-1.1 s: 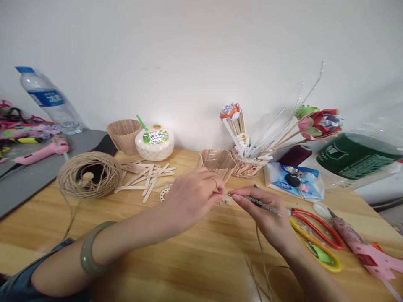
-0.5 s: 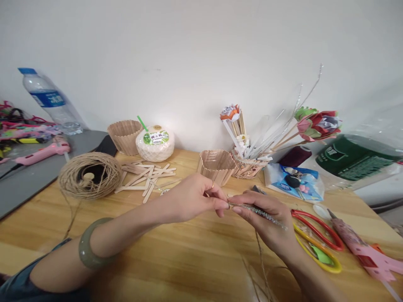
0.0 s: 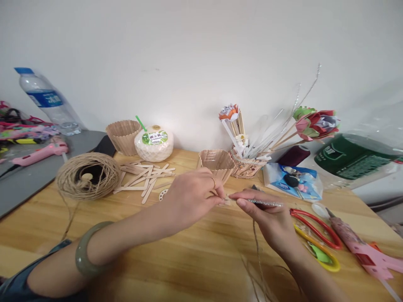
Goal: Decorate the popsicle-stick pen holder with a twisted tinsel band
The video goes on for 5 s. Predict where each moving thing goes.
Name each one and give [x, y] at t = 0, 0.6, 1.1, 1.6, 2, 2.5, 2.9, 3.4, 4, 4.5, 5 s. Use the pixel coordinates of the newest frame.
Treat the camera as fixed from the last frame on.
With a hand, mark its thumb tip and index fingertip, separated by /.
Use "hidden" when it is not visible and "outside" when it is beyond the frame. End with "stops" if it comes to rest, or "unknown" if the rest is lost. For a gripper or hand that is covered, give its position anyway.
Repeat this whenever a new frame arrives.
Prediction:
twisted silver tinsel and jute band: [227, 199] [228, 203] [225, 199] [191, 234] [173, 228] [184, 228] [182, 230] [183, 239] [187, 225] [201, 212] [209, 207]
left hand: [220, 196]/[223, 197] [225, 205]/[222, 203] [225, 202]/[222, 199] [229, 210]/[227, 218] [232, 208]/[226, 206] [234, 198]/[233, 222] [232, 206]/[230, 213] [233, 210]/[223, 210] [239, 211]/[232, 211] [241, 206]/[235, 212] [232, 206]/[223, 201]
right hand: [235, 201]/[232, 197] [234, 203]/[231, 194] [239, 202]/[237, 208] [230, 204]/[230, 203] [235, 201]/[236, 204] [231, 203]/[233, 211] [229, 200]/[229, 209] [228, 199]/[229, 205] [235, 199]/[232, 205] [237, 199]/[233, 206] [231, 196]/[231, 204]

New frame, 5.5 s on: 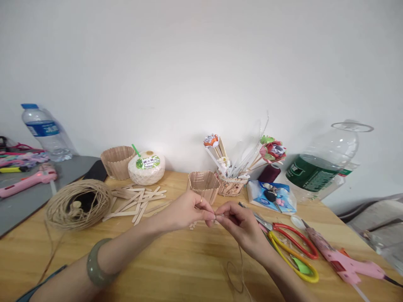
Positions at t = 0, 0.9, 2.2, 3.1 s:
twisted silver tinsel and jute band: [198, 224] [215, 214] [212, 227] [228, 234]
left hand: [217, 216]/[213, 226] [212, 207]/[216, 212] [246, 290]/[243, 296] [213, 224]/[222, 228]
right hand: [215, 216]/[214, 220] [219, 209]/[219, 217] [214, 212]/[202, 229] [216, 212]/[215, 220]

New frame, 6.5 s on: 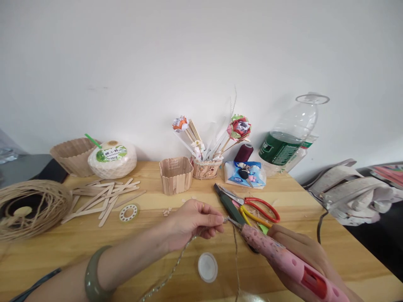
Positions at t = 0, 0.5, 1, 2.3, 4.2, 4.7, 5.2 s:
twisted silver tinsel and jute band: [179, 258] [179, 257] [215, 282] [201, 270] [204, 233] stops
pink hot glue gun: [293, 266] [296, 270] hidden [247, 268] [303, 196] [300, 201] [298, 205]
white plastic bottle cap: [208, 267] [208, 267] [208, 267] [215, 229] [293, 204] [288, 204] [273, 189]
left hand: [228, 220]/[221, 223] [228, 220]/[221, 221] [210, 273]/[209, 268] [199, 271]/[198, 268] [202, 234]/[199, 233] stops

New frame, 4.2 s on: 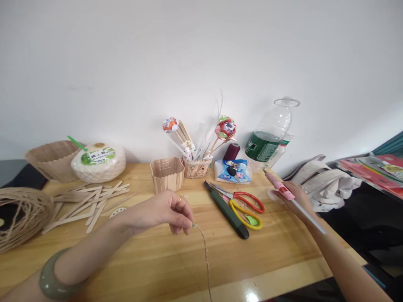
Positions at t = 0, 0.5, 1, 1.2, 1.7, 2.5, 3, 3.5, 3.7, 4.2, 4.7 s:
twisted silver tinsel and jute band: [196, 226] [195, 227] [197, 227] [195, 224] [191, 212] [128, 246] [186, 217] [191, 207] [189, 206] [189, 203] [190, 209]
pink hot glue gun: [281, 187] [279, 191] [277, 195] [277, 197] [266, 203] stops
white plastic bottle cap: [272, 194] [268, 193] [257, 183] stops
left hand: [194, 227]/[191, 227] [193, 226]/[191, 227] [194, 227]/[190, 228] [193, 225]/[191, 226] [191, 212]/[187, 212] [187, 205]/[184, 207] [187, 218]/[185, 221] [185, 208]/[183, 208] [184, 205]/[184, 206] [184, 203]/[188, 207] [189, 209]/[193, 212]

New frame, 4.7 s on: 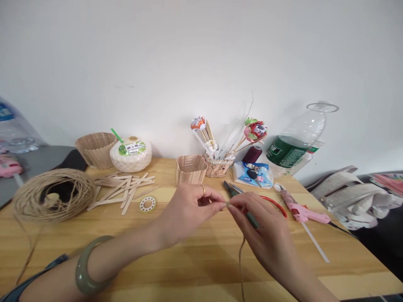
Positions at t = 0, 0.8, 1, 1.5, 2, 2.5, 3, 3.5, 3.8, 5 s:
twisted silver tinsel and jute band: [227, 205] [226, 205] [226, 207] [225, 204] [214, 199] [210, 214] [189, 223] [197, 219] [193, 212] [191, 220]
left hand: [226, 205]/[229, 209] [225, 204]/[227, 208] [225, 206]/[226, 211] [224, 204]/[225, 210] [190, 200]/[193, 203] [196, 210]/[201, 214] [175, 220]/[179, 227] [163, 217]/[163, 223] [181, 211]/[183, 218] [188, 221]/[188, 225]
right hand: [231, 206]/[228, 212] [231, 208]/[227, 206] [230, 210]/[225, 210] [231, 216]/[225, 198] [272, 203]/[266, 202] [214, 215]/[214, 195] [205, 227]/[200, 231] [231, 222]/[228, 225] [204, 214]/[202, 198] [200, 224]/[193, 216]

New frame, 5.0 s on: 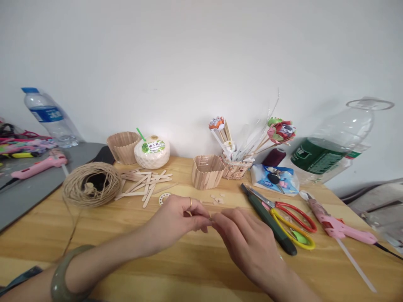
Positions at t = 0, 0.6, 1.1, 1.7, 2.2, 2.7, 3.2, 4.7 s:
twisted silver tinsel and jute band: [211, 220] [215, 226] [215, 224] [222, 224] [220, 219] [220, 219] [218, 219] [224, 228]
left hand: [208, 221]/[207, 224] [223, 241]/[207, 235] [218, 221]/[210, 226] [226, 225]/[220, 232] [219, 217]/[212, 219] [223, 224]/[212, 217] [220, 223]/[223, 219] [220, 213]/[223, 216]
right hand: [220, 225]/[213, 217] [230, 235]/[217, 225] [235, 240]/[218, 227] [244, 249]/[225, 228] [240, 246]/[223, 226] [237, 241]/[223, 225] [231, 229]/[222, 220] [226, 228]/[239, 252]

